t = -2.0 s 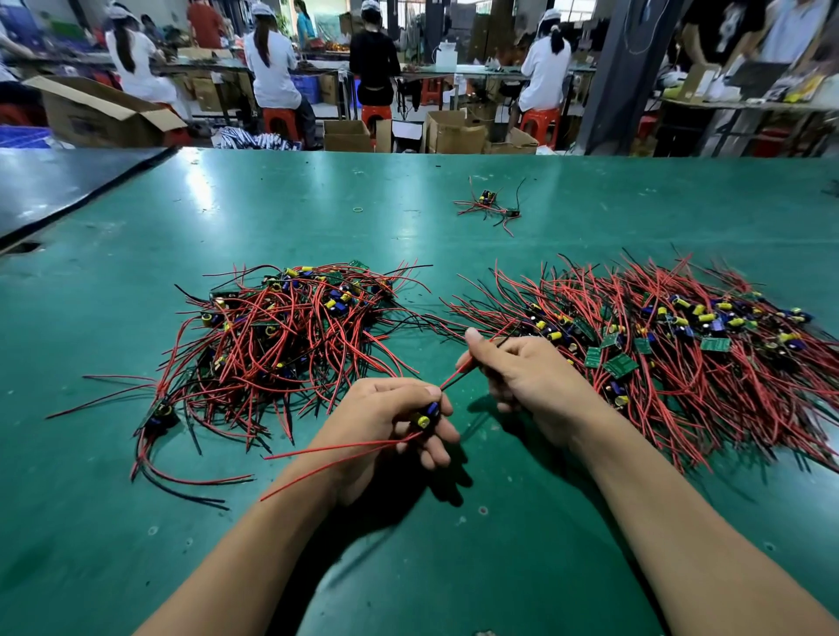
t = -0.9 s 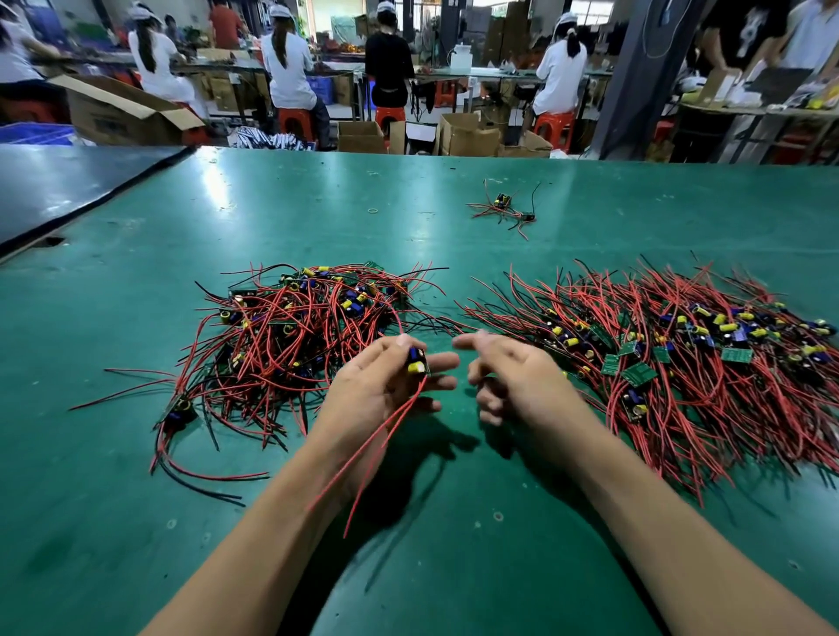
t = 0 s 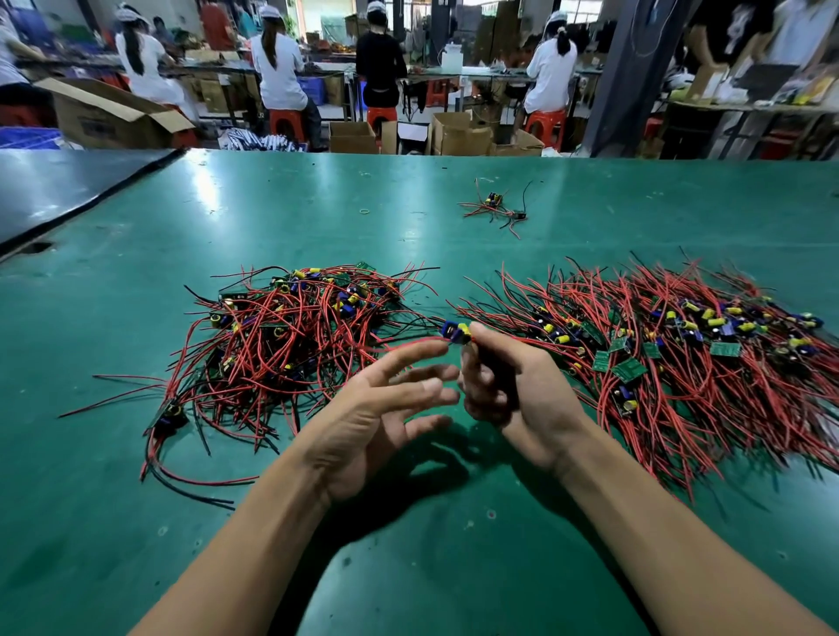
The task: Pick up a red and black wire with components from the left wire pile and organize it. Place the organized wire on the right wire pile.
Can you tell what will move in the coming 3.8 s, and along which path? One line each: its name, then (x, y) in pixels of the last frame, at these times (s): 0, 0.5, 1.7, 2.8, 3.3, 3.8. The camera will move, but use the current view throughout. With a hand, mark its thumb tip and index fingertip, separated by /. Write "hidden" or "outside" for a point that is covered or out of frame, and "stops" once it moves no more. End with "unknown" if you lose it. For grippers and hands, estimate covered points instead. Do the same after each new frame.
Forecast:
small circuit board with red and black wires: (455, 332) (438, 414) (441, 441) (516, 347) hidden hidden
left hand: (441, 374)/(451, 354) (451, 396)/(450, 384) (464, 410)/(461, 419) (424, 366)/(439, 378) (425, 374)/(438, 381) (425, 373)/(439, 378)
right hand: (463, 329)/(473, 362) (437, 368)/(442, 381) (513, 313)/(502, 345) (510, 350)/(509, 343) (458, 364)/(464, 368) (405, 294)/(405, 287)

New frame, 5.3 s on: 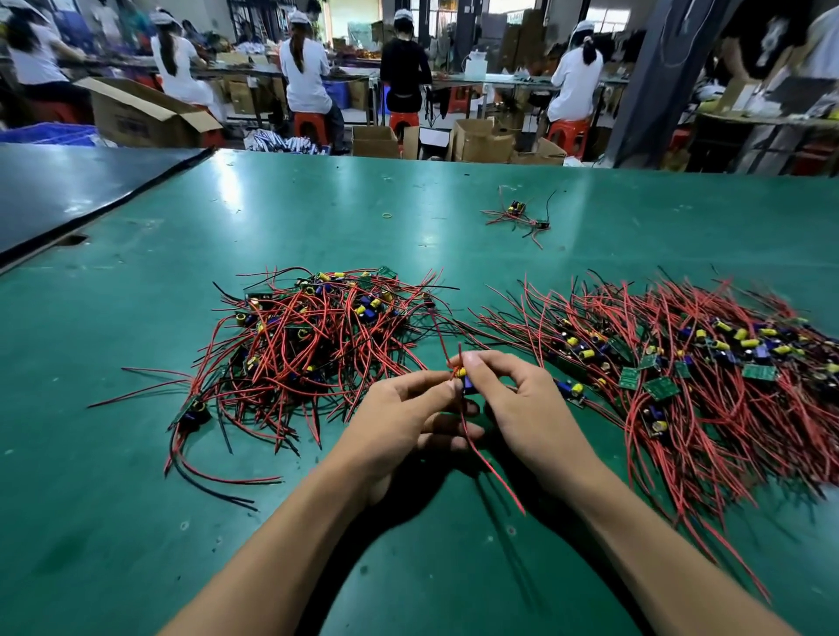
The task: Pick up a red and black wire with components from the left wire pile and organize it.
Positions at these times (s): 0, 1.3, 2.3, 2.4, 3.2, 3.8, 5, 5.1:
small circuit board with red and black wires: (463, 380) (467, 430) (454, 449) (451, 451) (450, 452) (447, 451) (449, 362) (441, 381)
left hand: (459, 386)/(468, 384) (481, 405)/(484, 410) (480, 419)/(492, 435) (480, 419)/(494, 429) (480, 420)/(489, 441) (483, 424)/(490, 445) (442, 368)/(460, 363) (444, 359)/(465, 378)
right hand: (466, 358)/(450, 370) (457, 368)/(464, 392) (517, 328)/(500, 374) (515, 332)/(507, 379) (498, 350)/(489, 379) (525, 333)/(534, 373) (471, 364)/(492, 393) (466, 370)/(494, 396)

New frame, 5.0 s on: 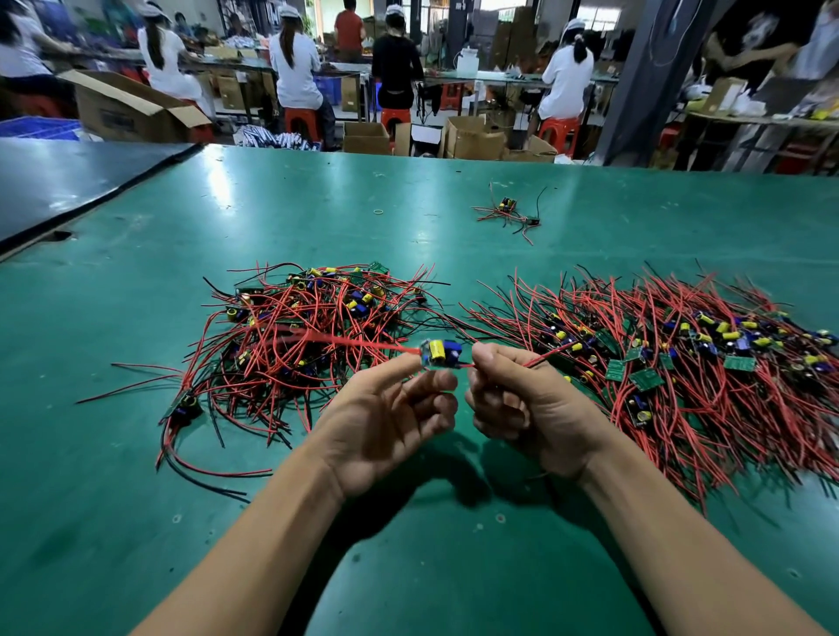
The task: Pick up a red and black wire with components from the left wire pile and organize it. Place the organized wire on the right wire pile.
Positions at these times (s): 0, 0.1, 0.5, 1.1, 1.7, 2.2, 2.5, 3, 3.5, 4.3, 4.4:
small circuit board with red and black wires: (440, 353) (434, 371) (469, 413) (451, 415) (451, 430) (445, 427) (439, 431) (444, 441) (442, 439) (507, 363) (536, 367)
left hand: (434, 359)/(451, 354) (436, 350)/(456, 368) (469, 400)/(464, 392) (460, 393)/(470, 401) (471, 408)/(473, 421) (460, 399)/(459, 424) (466, 406)/(460, 422) (476, 418)/(465, 433) (469, 399)/(471, 422) (407, 335)/(454, 363) (408, 337)/(459, 375)
right hand: (462, 354)/(483, 382) (458, 360)/(485, 386) (453, 366)/(459, 380) (446, 369)/(442, 379) (489, 325)/(465, 362) (448, 349)/(417, 384) (465, 343)/(446, 375) (514, 317)/(482, 351) (534, 307)/(486, 351) (489, 362)/(504, 355) (513, 362)/(528, 349)

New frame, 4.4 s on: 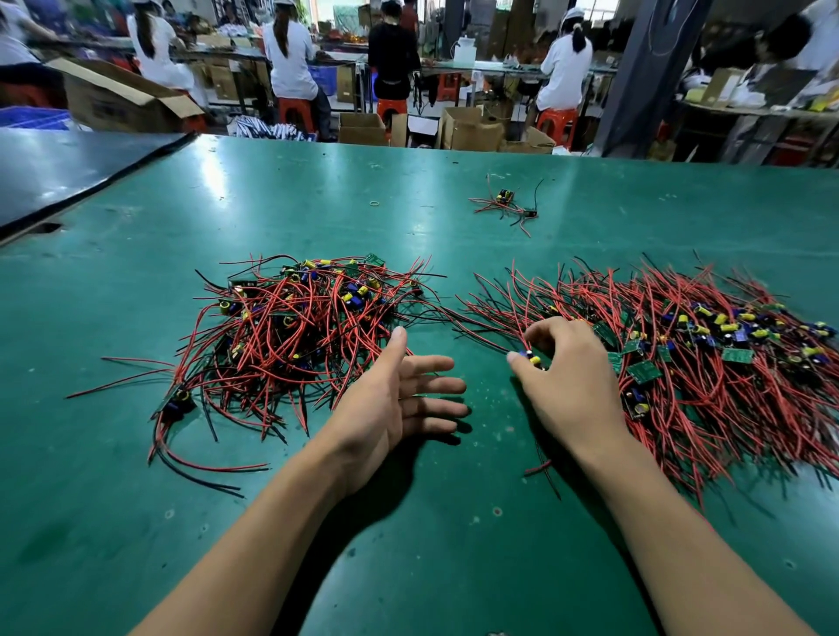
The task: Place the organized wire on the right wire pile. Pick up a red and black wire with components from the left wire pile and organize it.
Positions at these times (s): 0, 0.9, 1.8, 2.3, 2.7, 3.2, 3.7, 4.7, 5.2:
small circuit board with red and black wires: (416, 286) (416, 286) (365, 274) (455, 312) (436, 371) (435, 354) (475, 403) (453, 405) (444, 410)
left hand: (403, 329)/(455, 367) (425, 347)/(435, 372) (427, 358)/(437, 372) (410, 342)/(427, 334) (444, 340)/(460, 369) (432, 373)/(438, 351) (484, 414)/(496, 405) (457, 385)/(475, 388) (451, 394)/(465, 401)
right hand: (510, 354)/(524, 341) (426, 361)/(422, 351) (427, 267)/(428, 276) (505, 282)/(495, 304) (482, 308)/(470, 333) (492, 303)/(481, 327) (481, 311)/(472, 340) (445, 343)/(423, 367) (435, 354)/(423, 390)

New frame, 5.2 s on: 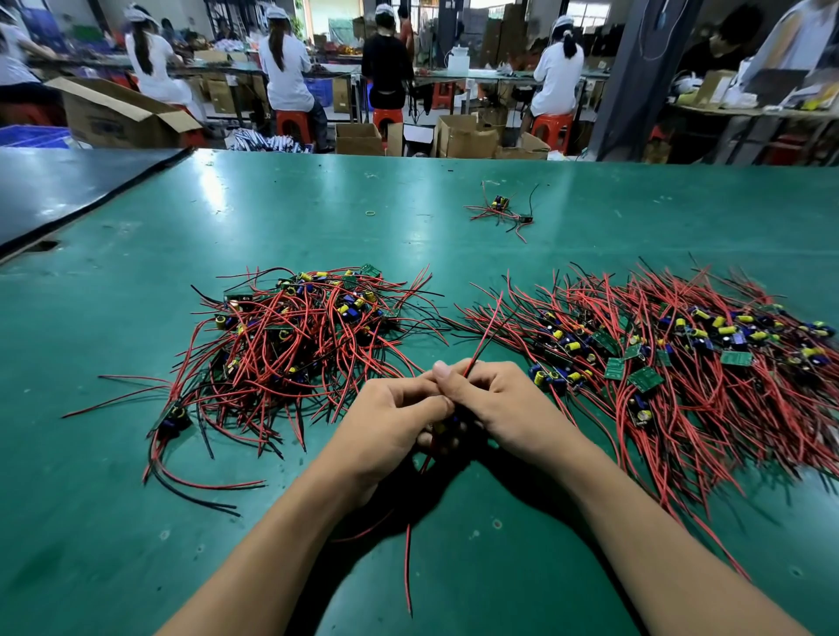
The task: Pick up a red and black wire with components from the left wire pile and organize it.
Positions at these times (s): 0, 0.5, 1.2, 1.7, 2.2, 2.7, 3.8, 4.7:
small circuit board with red and black wires: (443, 422) (450, 418) (447, 422) (450, 422) (436, 379) (419, 338) (478, 384) (445, 420)
left hand: (450, 405)/(465, 412) (458, 400)/(470, 410) (458, 399)/(466, 416) (462, 402)/(470, 415) (432, 359)/(444, 363) (421, 349)/(419, 329) (482, 403)/(477, 390) (450, 402)/(464, 406)
right hand: (433, 366)/(422, 401) (475, 333)/(466, 360) (478, 337)/(472, 359) (525, 315)/(504, 338) (453, 353)/(443, 373) (413, 402)/(431, 405) (465, 350)/(474, 365) (440, 371)/(435, 377)

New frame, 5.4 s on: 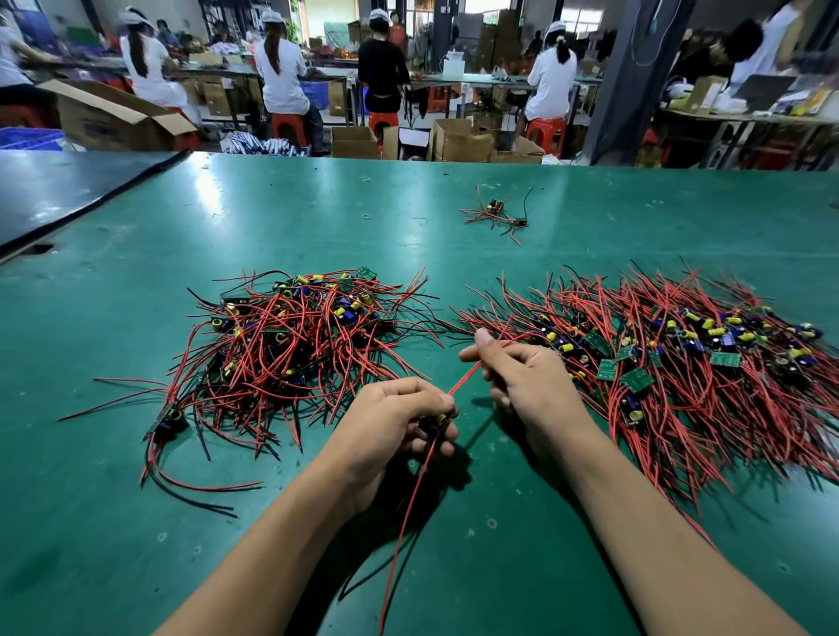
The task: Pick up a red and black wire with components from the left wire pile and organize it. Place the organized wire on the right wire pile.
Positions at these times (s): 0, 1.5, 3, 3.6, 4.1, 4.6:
small circuit board with red and black wires: (437, 422) (415, 428) (430, 440) (434, 396) (521, 357) hidden
left hand: (452, 405)/(454, 411) (445, 393)/(453, 409) (450, 400)/(462, 411) (380, 337)/(431, 358) (384, 338)/(439, 360) (389, 344)/(430, 363)
right hand: (474, 329)/(459, 359) (472, 333)/(469, 352) (505, 312)/(472, 348) (447, 349)/(462, 375) (509, 354)/(507, 348) (453, 379)/(451, 376)

